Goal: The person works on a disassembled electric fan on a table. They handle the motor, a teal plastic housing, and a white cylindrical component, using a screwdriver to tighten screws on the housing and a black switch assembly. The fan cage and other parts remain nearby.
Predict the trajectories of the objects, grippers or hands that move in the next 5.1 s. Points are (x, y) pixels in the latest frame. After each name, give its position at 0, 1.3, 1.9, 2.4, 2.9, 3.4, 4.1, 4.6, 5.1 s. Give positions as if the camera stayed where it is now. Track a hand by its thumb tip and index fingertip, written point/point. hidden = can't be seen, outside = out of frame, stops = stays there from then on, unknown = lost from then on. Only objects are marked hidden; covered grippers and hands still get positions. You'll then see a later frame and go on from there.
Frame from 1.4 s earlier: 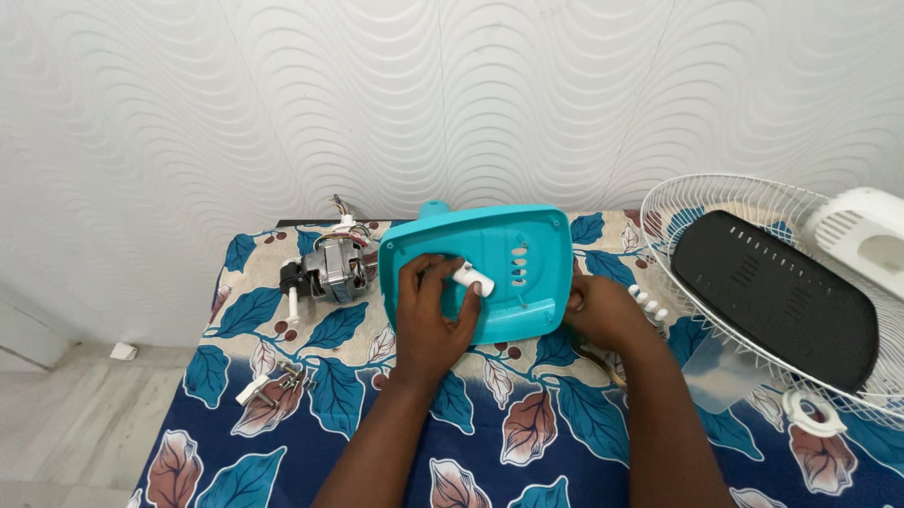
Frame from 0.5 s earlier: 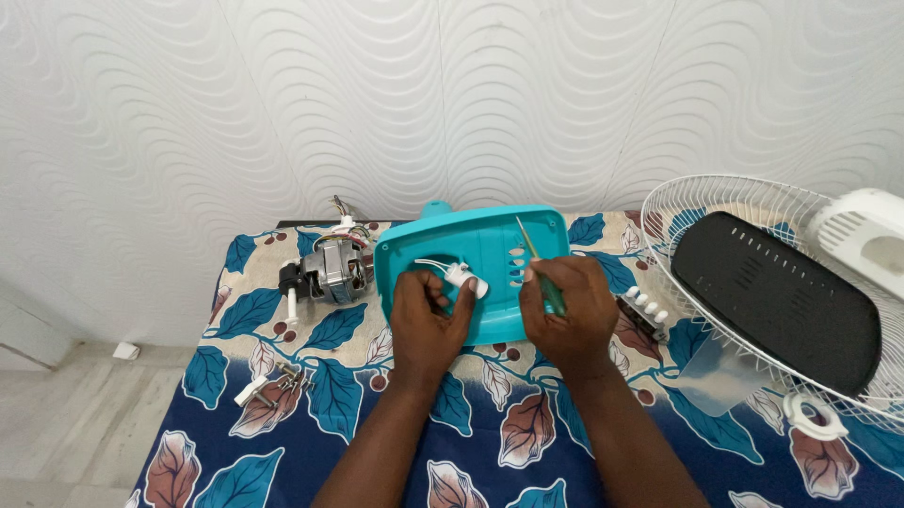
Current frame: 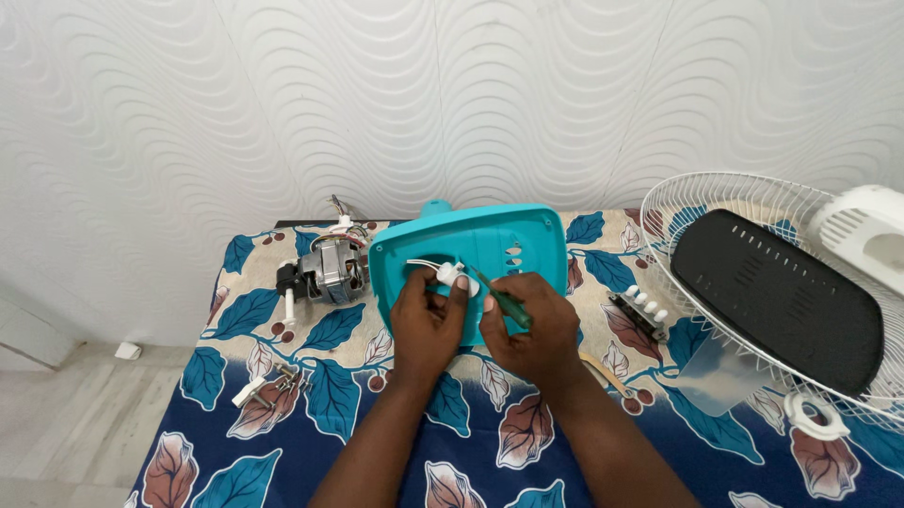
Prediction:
white cylindrical capacitor: (458, 279) (459, 281) (459, 277) (460, 278) (482, 275) stops
green-handled screwdriver: (500, 299) (484, 309) (477, 315) (490, 307) (481, 305) (492, 302) (486, 309) (478, 302) (487, 302)
left hand: (465, 281)/(446, 278) (464, 286)/(448, 273) (463, 287)/(448, 269) (467, 284)/(451, 275) (462, 288)/(462, 282) (465, 283)/(463, 276) (467, 287)/(466, 273) stops
right hand: (487, 299)/(498, 286) (463, 301)/(488, 301) (455, 308)/(464, 293) (470, 301)/(482, 286) (461, 300)/(481, 289) (471, 294)/(487, 284) (470, 302)/(472, 284) (459, 296)/(472, 279) (464, 291)/(484, 291)

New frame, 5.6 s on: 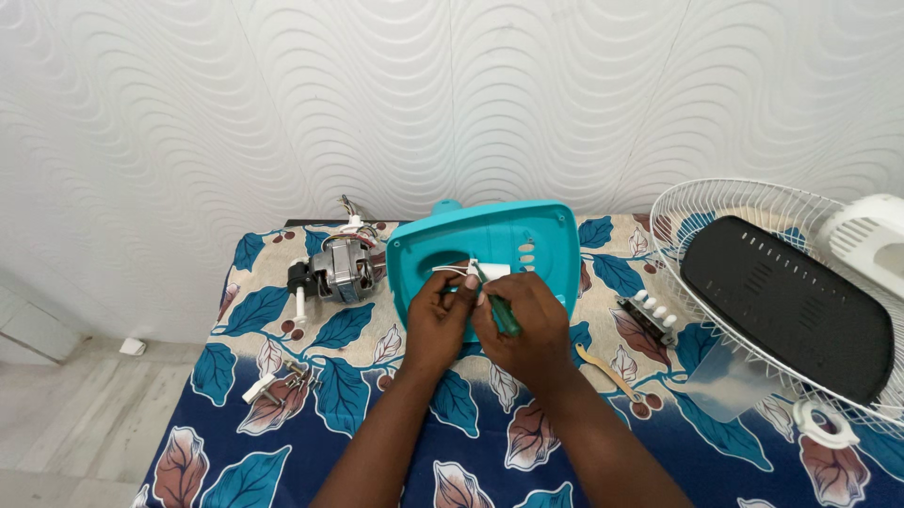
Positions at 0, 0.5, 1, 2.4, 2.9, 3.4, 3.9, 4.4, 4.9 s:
right hand: (482, 298)/(492, 287) (483, 307)/(487, 293) (479, 298)/(486, 285) (477, 286)/(502, 289) (481, 293)/(495, 290) (481, 288)/(488, 280) (477, 288)/(488, 278) (470, 281)/(488, 278) (469, 284)/(489, 286)

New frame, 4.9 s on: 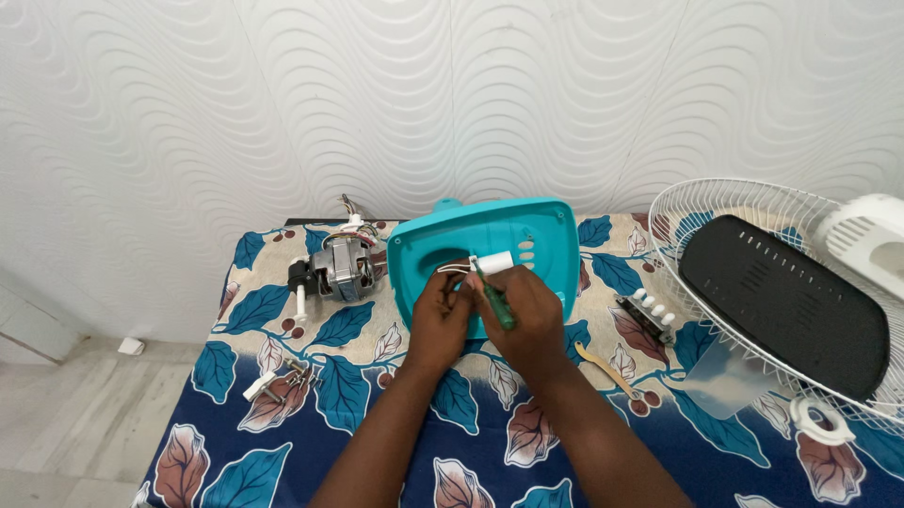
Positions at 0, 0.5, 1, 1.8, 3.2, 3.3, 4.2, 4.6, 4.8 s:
right hand: (470, 282)/(489, 285) (482, 284)/(502, 276) (480, 294)/(493, 283) (468, 292)/(482, 283) (467, 280)/(504, 309) (465, 280)/(505, 309) (474, 284)/(489, 277) stops

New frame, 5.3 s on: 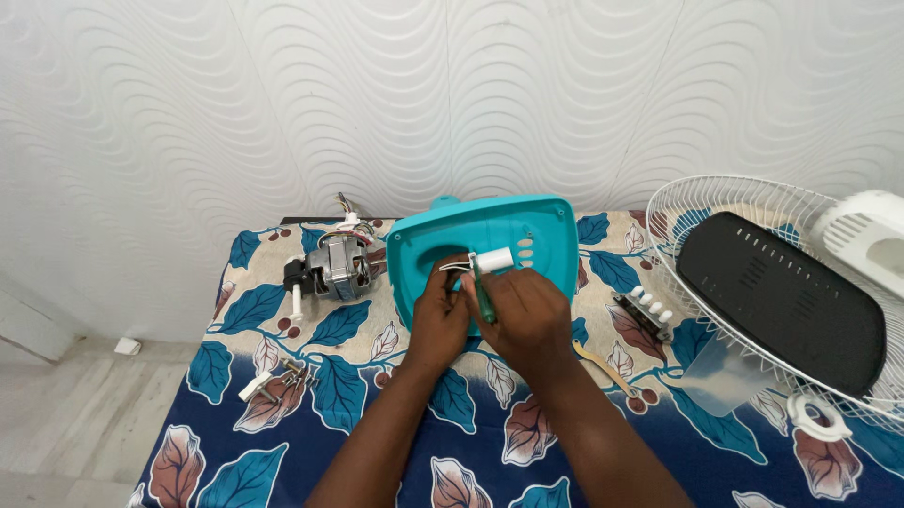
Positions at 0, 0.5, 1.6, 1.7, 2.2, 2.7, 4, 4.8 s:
white cylindrical capacitor: (493, 261) (495, 260) (494, 260) (493, 258) (492, 257) (491, 258) (491, 258) (467, 268)
green-handled screwdriver: (483, 295) (491, 291) (505, 301) (501, 304) (501, 303) (493, 302) (480, 305) (503, 280)
right hand: (462, 281)/(482, 282) (467, 268)/(493, 289) (485, 281)/(496, 283) (482, 286)/(487, 277) (482, 285)/(499, 284) (459, 293)/(477, 282) (453, 299)/(471, 283) (484, 274)/(491, 281)

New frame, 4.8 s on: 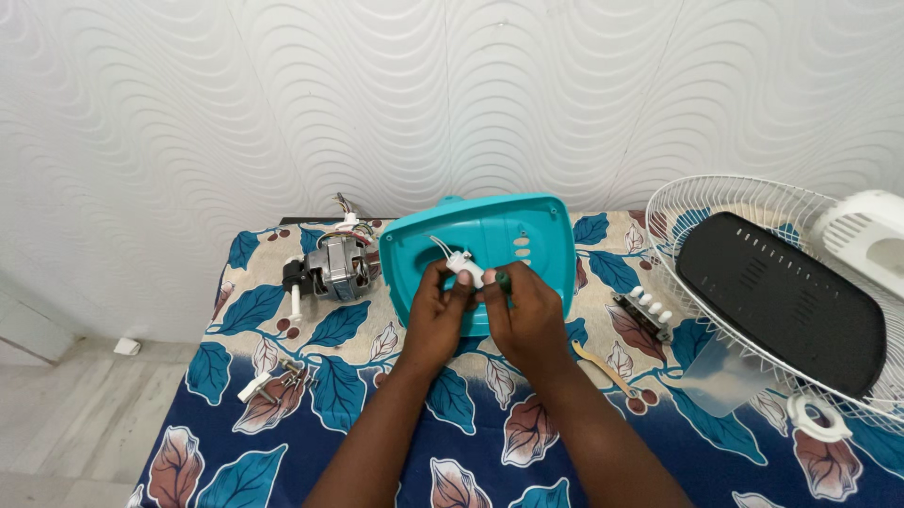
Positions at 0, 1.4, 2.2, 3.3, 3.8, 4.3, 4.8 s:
green-handled screwdriver: (503, 281) (501, 286) (500, 298) (481, 300) (499, 289) (516, 290) (517, 290)
left hand: (469, 277)/(466, 263) (466, 274)/(459, 258) (462, 273)/(469, 267) (472, 285)/(466, 265) (473, 280)/(460, 259) (475, 278)/(454, 255) (476, 279)/(451, 236)
right hand: (484, 275)/(491, 283) (496, 271)/(486, 284) (478, 288)/(491, 279) (457, 292)/(477, 273) (474, 283)/(492, 271) (489, 277)/(500, 272) (487, 276)/(498, 273)

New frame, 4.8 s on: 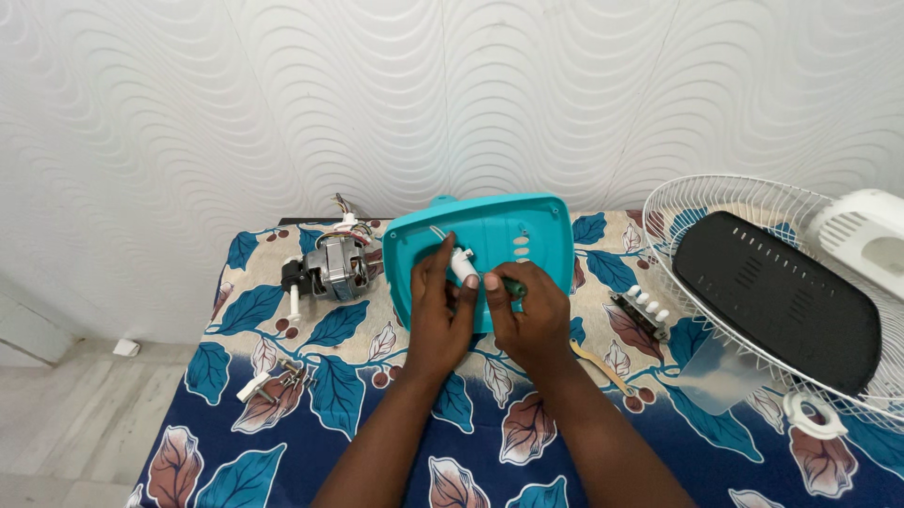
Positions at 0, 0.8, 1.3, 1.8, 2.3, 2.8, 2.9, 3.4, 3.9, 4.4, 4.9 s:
green-handled screwdriver: (514, 291) (514, 291) (516, 291) (545, 279) (517, 291) (508, 316) (508, 319) (477, 323) stops
left hand: (473, 280)/(448, 237) (468, 280)/(444, 246) (471, 282)/(446, 248) (478, 291)/(439, 245) stops
right hand: (484, 277)/(495, 274) (484, 277)/(495, 275) (488, 276)/(497, 274) (535, 252)/(536, 277) (497, 280)/(511, 275) (488, 292)/(500, 280) (489, 292)/(502, 280) (503, 278)/(514, 287) (611, 237)/(608, 261) (604, 292)/(601, 269) (592, 296)/(584, 273)

